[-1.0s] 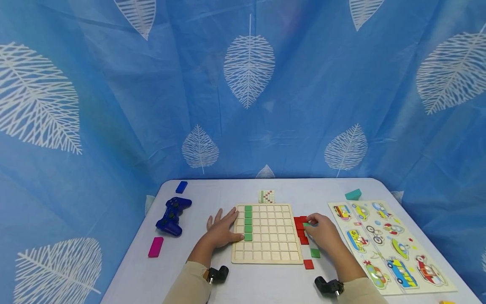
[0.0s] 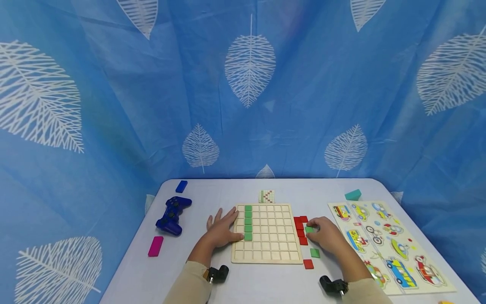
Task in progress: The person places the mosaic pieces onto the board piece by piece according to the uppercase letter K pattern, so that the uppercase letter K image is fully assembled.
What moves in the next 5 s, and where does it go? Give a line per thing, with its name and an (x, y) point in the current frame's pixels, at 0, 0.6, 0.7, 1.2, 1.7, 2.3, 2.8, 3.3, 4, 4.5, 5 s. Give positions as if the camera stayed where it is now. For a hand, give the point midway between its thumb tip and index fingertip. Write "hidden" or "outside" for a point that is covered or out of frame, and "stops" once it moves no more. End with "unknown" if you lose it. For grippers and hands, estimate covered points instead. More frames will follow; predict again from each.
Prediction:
green square tile: (310, 230) (309, 228) (309, 227) (298, 227) (278, 232) (255, 238) (250, 241) (248, 243) stops
right hand: (309, 232) (309, 231) (309, 230) (298, 231) (277, 235) (254, 240) (248, 245) (248, 249) (249, 249) (265, 238) (298, 241)

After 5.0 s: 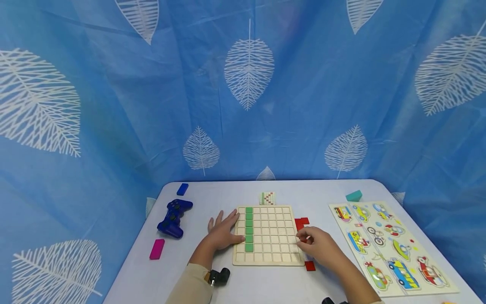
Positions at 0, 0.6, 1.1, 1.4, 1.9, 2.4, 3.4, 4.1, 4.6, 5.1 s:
green square tile: (316, 254) (316, 254) (316, 254) (317, 256) (317, 255) (311, 249) (264, 249) (252, 260) stops
right hand: (298, 243) (324, 257) (320, 258) (319, 259) (319, 259) (314, 253) (267, 253) (254, 265) stops

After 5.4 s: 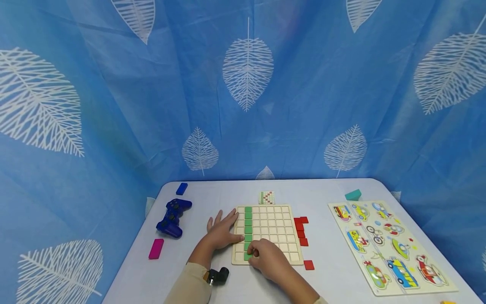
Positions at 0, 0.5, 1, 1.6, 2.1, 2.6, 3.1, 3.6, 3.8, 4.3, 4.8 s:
red square tile: (299, 226) (299, 226) (299, 226) (299, 226) (301, 228) (301, 226) (283, 223) (265, 227) (259, 229) stops
right hand: (250, 262) (256, 255) (291, 233) (301, 230) (302, 232) (301, 230) (283, 226) (264, 230) (260, 232) stops

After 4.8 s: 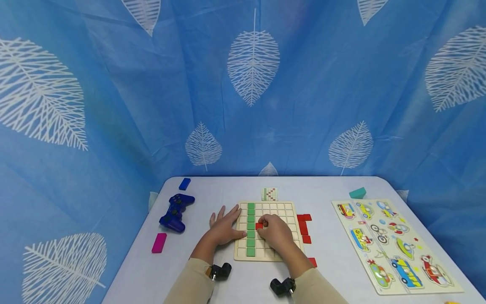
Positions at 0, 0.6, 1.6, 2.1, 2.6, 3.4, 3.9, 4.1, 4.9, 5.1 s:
red square tile: (308, 217) (308, 217) (308, 217) (308, 217) (309, 218) (297, 212) (274, 215) (271, 218) stops
right hand: (259, 229) (260, 228) (310, 214) (310, 219) (310, 221) (297, 214) (274, 218) (271, 220) stops

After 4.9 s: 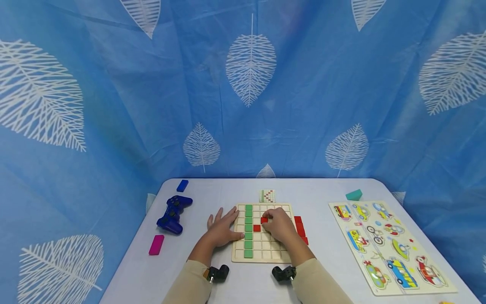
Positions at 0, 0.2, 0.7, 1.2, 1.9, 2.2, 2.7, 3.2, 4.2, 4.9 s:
red square tile: (301, 232) (301, 232) (301, 232) (301, 232) (301, 232) (302, 229) (307, 227) (309, 227) (303, 218) (274, 211)
right hand: (264, 222) (264, 222) (265, 223) (274, 216) (300, 224) (304, 226) (306, 229) (310, 231) (302, 222) (275, 213)

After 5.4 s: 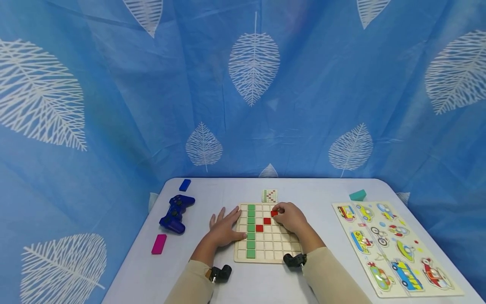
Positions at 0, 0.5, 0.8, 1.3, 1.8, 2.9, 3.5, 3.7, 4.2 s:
red square tile: (303, 223) (303, 223) (303, 223) (303, 223) (304, 222) (300, 211) (282, 206) stops
right hand: (275, 215) (276, 215) (282, 210) (305, 216) (306, 225) (301, 215) (285, 207) stops

